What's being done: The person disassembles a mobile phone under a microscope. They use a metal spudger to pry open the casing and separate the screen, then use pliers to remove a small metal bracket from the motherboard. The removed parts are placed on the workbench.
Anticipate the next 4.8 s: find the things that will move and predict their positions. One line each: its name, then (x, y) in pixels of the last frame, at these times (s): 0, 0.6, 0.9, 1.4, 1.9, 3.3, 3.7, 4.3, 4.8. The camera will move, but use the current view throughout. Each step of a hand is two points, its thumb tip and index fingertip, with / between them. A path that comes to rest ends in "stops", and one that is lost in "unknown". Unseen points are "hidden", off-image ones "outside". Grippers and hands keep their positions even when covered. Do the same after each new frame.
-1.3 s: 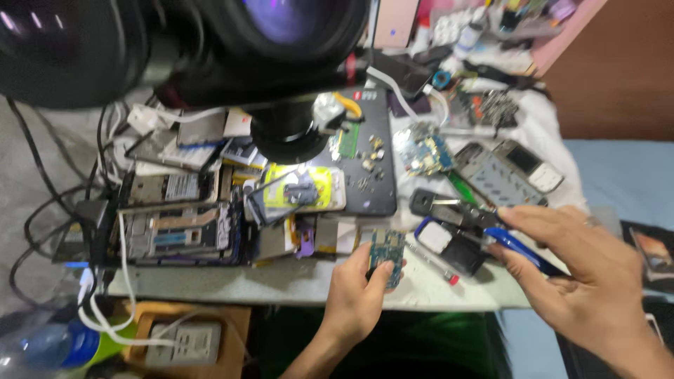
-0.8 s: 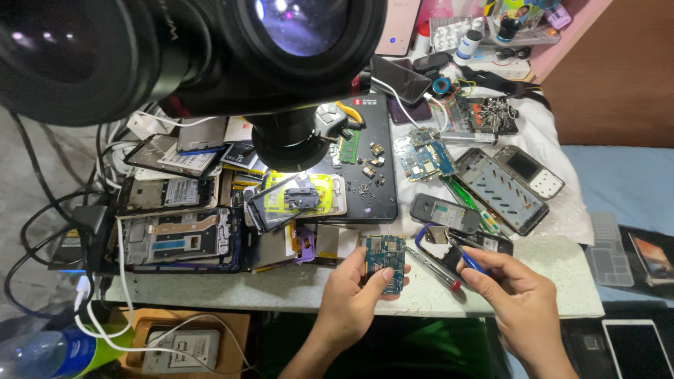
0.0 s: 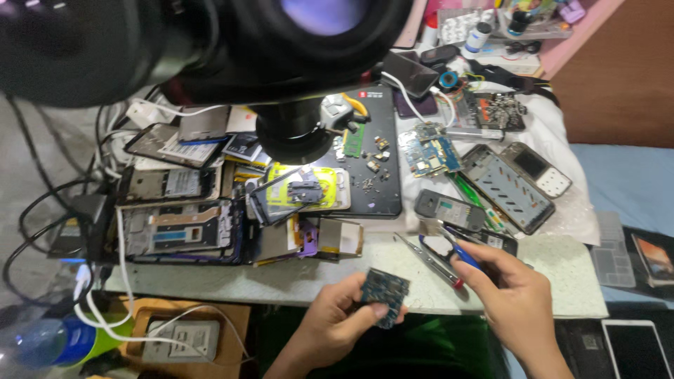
small blue phone motherboard: (384, 296) (393, 300) (391, 288) (360, 234) (362, 229) (317, 280) (330, 270) (377, 254) (382, 252)
blue-handled pliers: (461, 253) (339, 196) (361, 179) (553, 249) (542, 268) stops
small metal shield bracket: (431, 226) (309, 180) stops
left hand: (385, 309)/(395, 297) (389, 315)/(397, 308) (387, 303)/(398, 294) (356, 243)/(368, 224) (360, 232)/(369, 217) (313, 282)/(320, 270) (334, 275)/(337, 258) (381, 263)/(378, 240) (384, 263)/(385, 243)
right hand: (459, 268)/(459, 246) (340, 204)/(347, 180) (358, 188)/(369, 161) (533, 248)/(558, 234) (546, 267)/(559, 262) (396, 313)/(386, 298) (353, 244)/(345, 232) (398, 260)/(389, 251) (395, 253)/(386, 248)

